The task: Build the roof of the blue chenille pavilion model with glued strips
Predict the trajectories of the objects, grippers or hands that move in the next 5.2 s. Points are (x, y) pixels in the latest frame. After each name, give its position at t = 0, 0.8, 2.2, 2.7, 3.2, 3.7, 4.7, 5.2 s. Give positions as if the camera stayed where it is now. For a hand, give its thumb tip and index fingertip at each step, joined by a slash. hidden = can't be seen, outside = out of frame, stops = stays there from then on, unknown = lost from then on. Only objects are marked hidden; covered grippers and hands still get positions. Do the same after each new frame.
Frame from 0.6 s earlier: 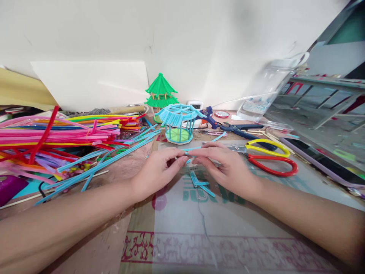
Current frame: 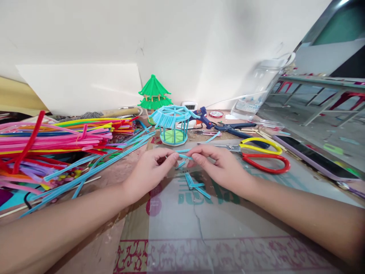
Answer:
dark blue hot glue gun: (204, 118) (204, 118) (204, 118) (204, 118) (208, 103) (237, 105) (228, 121) (228, 121)
left hand: (179, 156)/(177, 168) (179, 154)/(177, 165) (163, 138)/(168, 143) (164, 139)/(162, 137) (166, 143)/(166, 145) (168, 147)/(167, 148) stops
right hand: (193, 156)/(186, 159) (191, 154)/(189, 158) (204, 148)/(202, 149) (208, 124)/(206, 115) (206, 112)/(208, 114) (222, 119)/(220, 123) (214, 130)/(230, 142) unknown

